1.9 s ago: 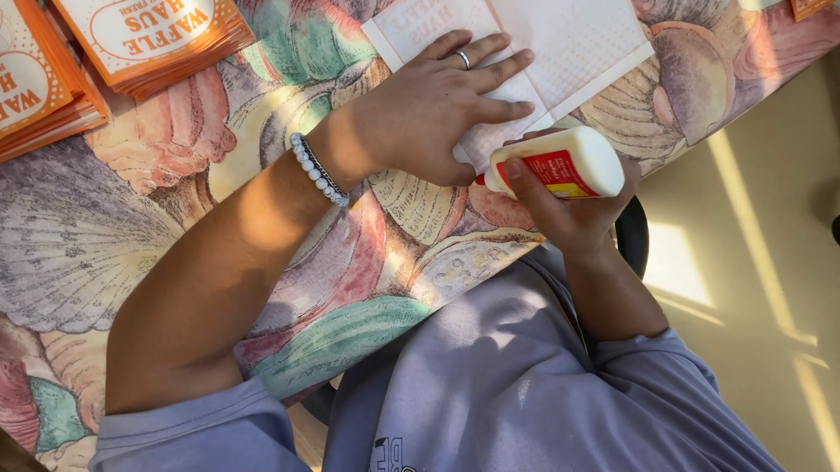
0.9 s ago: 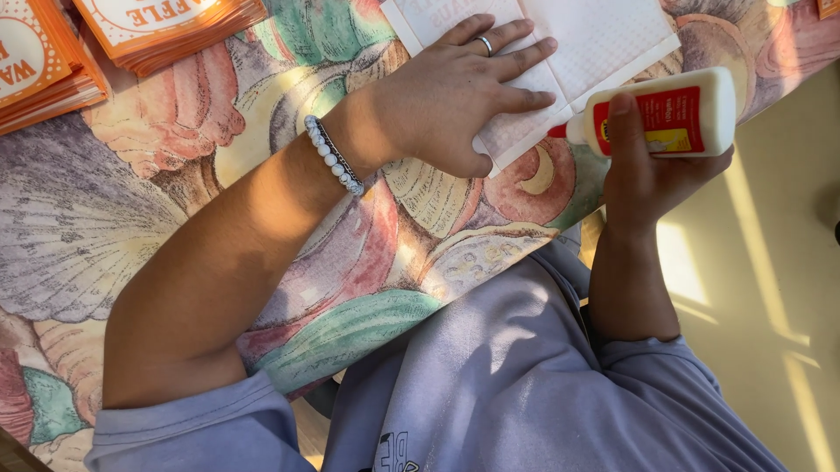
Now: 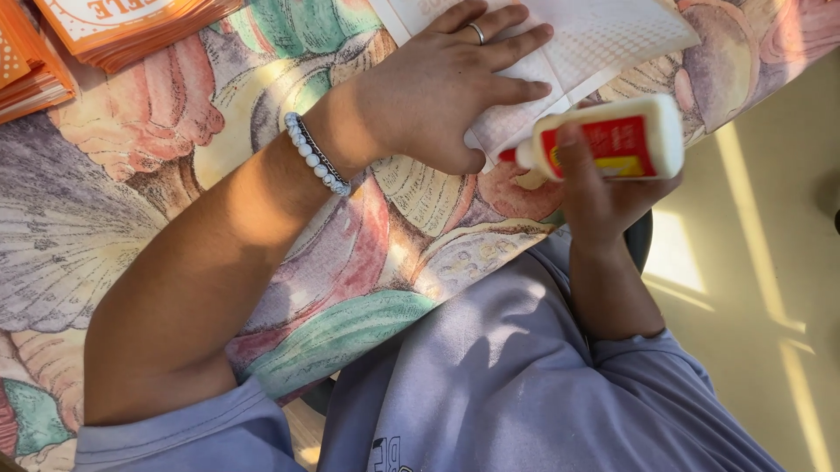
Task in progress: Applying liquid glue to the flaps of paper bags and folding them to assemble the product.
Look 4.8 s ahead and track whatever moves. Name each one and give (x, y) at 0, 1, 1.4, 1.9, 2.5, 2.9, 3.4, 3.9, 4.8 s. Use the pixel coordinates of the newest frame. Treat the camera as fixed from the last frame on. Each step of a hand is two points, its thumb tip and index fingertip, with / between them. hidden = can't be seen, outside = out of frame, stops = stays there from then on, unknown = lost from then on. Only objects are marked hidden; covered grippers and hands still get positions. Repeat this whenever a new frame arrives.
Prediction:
white and orange paper bag: (532, 37) (528, 32) (517, 50) (523, 40) (510, 52) (504, 53) (505, 53) (507, 53) (500, 113)
white glue bottle with red label: (601, 142) (689, 82) (825, 101) (682, 153) (622, 167) (621, 170) (638, 161) (678, 140) (690, 122)
left hand: (473, 160)/(546, 93) (472, 163)/(547, 88) (517, 136)/(558, 75) (555, 86)/(568, 12) (497, 172)/(516, 104) (492, 172)/(514, 103) (492, 173)/(515, 102) (495, 172)/(516, 101) (496, 164)/(482, 150)
right hand: (574, 125)/(659, 129) (680, 59)/(742, 75) outside/(789, 81) (647, 140)/(725, 99) (575, 153)/(609, 146) (576, 153)/(622, 137) (596, 143)/(643, 126) (642, 120)/(704, 97) (660, 105)/(703, 102)

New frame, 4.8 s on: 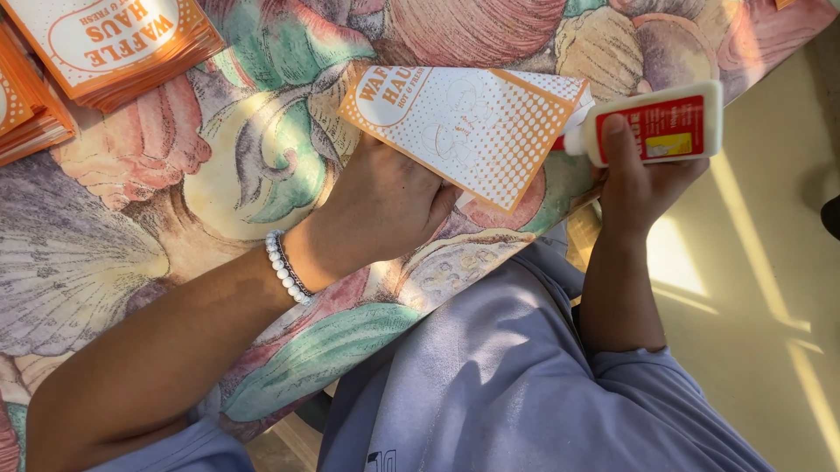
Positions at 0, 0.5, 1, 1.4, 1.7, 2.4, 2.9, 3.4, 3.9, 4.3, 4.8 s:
white and orange paper bag: (462, 128) (472, 114) (472, 113) (492, 99) (510, 116) (548, 151) (527, 251) (510, 190) (505, 182) (497, 214) (494, 227)
white glue bottle with red label: (651, 127) (697, 98) (677, 109) (727, 61) (715, 57) (726, 59) stops
left hand: (462, 175)/(449, 163) (456, 188)/(460, 145) (456, 188)/(459, 142) (466, 185)/(469, 102) (476, 193)/(414, 34) (459, 172)/(401, 12) (472, 215)/(484, 216) (461, 155)/(477, 160) (455, 155)/(464, 161) (478, 161)/(482, 139) (474, 159)/(481, 143)
right hand: (620, 113)/(662, 108) (669, 84)/(709, 100) (661, 85)/(687, 104) (702, 47)/(716, 64) (619, 85)/outside (600, 94)/(578, 86) (538, 182)/(508, 186) (684, 189)/(590, 60) (522, 180)/(650, 52) (527, 195)/(639, 58) (538, 157)/(663, 55)

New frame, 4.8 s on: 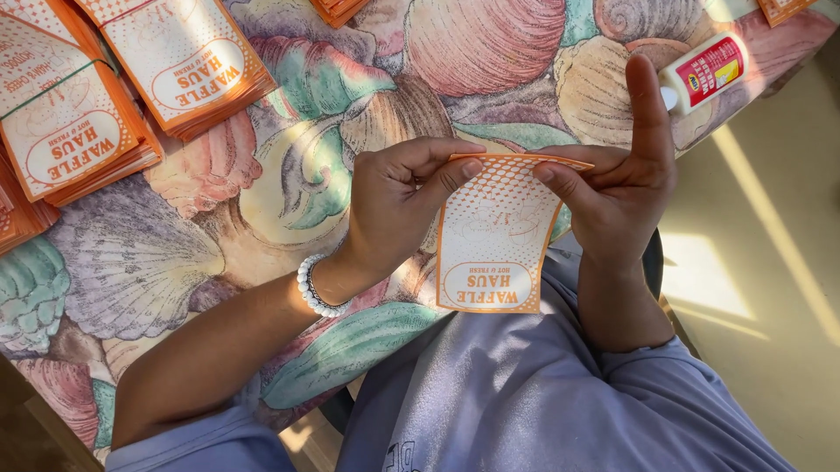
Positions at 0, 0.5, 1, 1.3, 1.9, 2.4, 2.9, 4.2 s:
white and orange paper bag: (499, 223) (497, 214) (492, 217) (485, 201) (489, 192) (502, 163) stops
left hand: (476, 162)/(483, 149) (471, 159)/(476, 151) (470, 157)/(474, 152) (448, 137)/(453, 122) (461, 142)/(460, 145) (434, 124)/(437, 121) (429, 123)/(428, 124) (456, 217)/(471, 167)
right hand: (537, 162)/(640, 70) (535, 160)/(608, 78) (498, 158)/(571, 48) (528, 156)/(594, 52) (522, 212)/(542, 82) (571, 164)/(651, 81) (591, 147)/(691, 72) (525, 139)/(503, 121)

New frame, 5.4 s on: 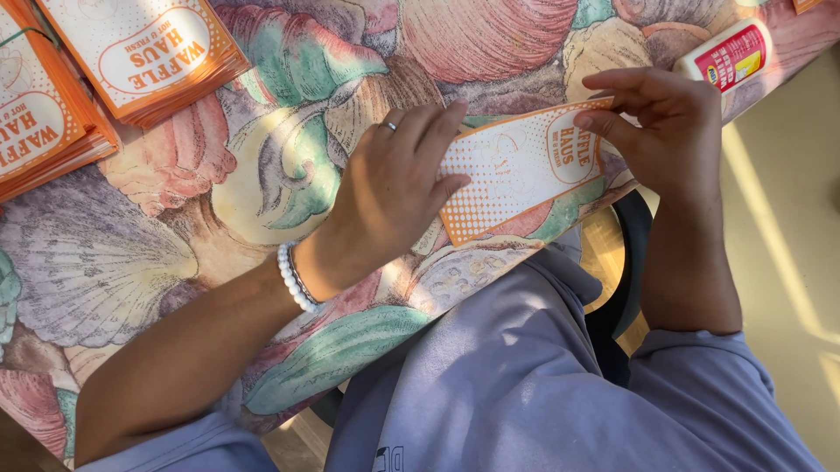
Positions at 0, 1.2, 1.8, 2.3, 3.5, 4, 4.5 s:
white and orange paper bag: (518, 168) (514, 192) (509, 192) (511, 193) (504, 193) (515, 172) (516, 209)
left hand: (468, 177)/(462, 113) (447, 172)/(455, 165) (444, 171)/(454, 165) (442, 173)/(452, 168) (439, 171)/(449, 168) (447, 160)/(451, 159) (435, 110)/(438, 122)
right hand: (578, 115)/(589, 83) (585, 114)/(619, 65) (566, 133)/(623, 45) (567, 127)/(648, 27) (581, 112)/(632, 27) (574, 121)/(607, 120) (539, 131)/(558, 97)

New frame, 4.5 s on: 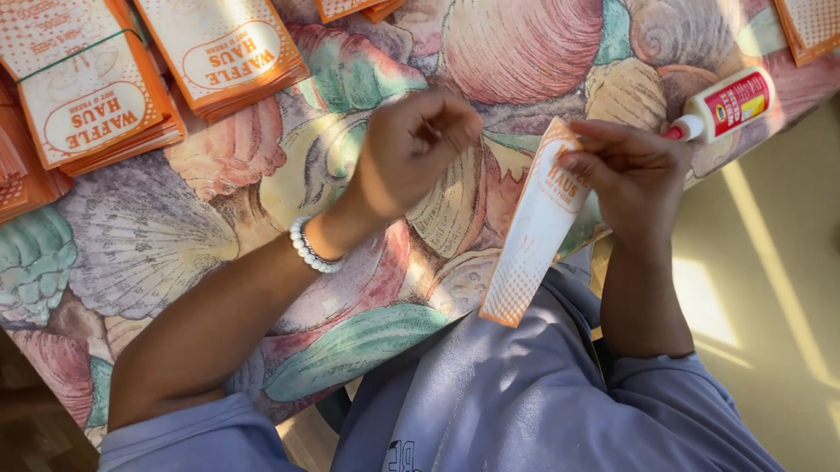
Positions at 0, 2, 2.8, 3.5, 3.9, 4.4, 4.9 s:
white and orange paper bag: (535, 223) (451, 143) (502, 160) (473, 174) (481, 166) (470, 162) (477, 161)
left hand: (477, 123)/(475, 135) (425, 20)/(451, 24) (445, 86)/(449, 86) (451, 97)/(445, 102) (438, 89)/(438, 49) (438, 82)/(448, 40) (438, 79)/(445, 49)
right hand: (561, 154)/(580, 124) (457, 68)/(459, 45) (472, 87)/(468, 76) (464, 95)/(456, 88) (461, 88)/(449, 88) (455, 84)/(452, 95) (451, 73)/(447, 78)

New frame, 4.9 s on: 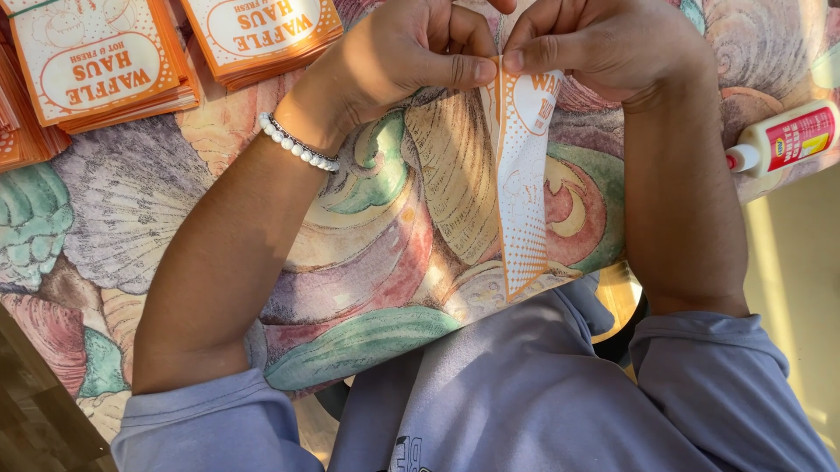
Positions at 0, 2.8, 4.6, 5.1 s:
white and orange paper bag: (522, 170) (549, 47) outside outside
left hand: (497, 76)/(509, 40) outside outside unknown
right hand: (507, 67)/(501, 71) (605, 19)/outside outside outside

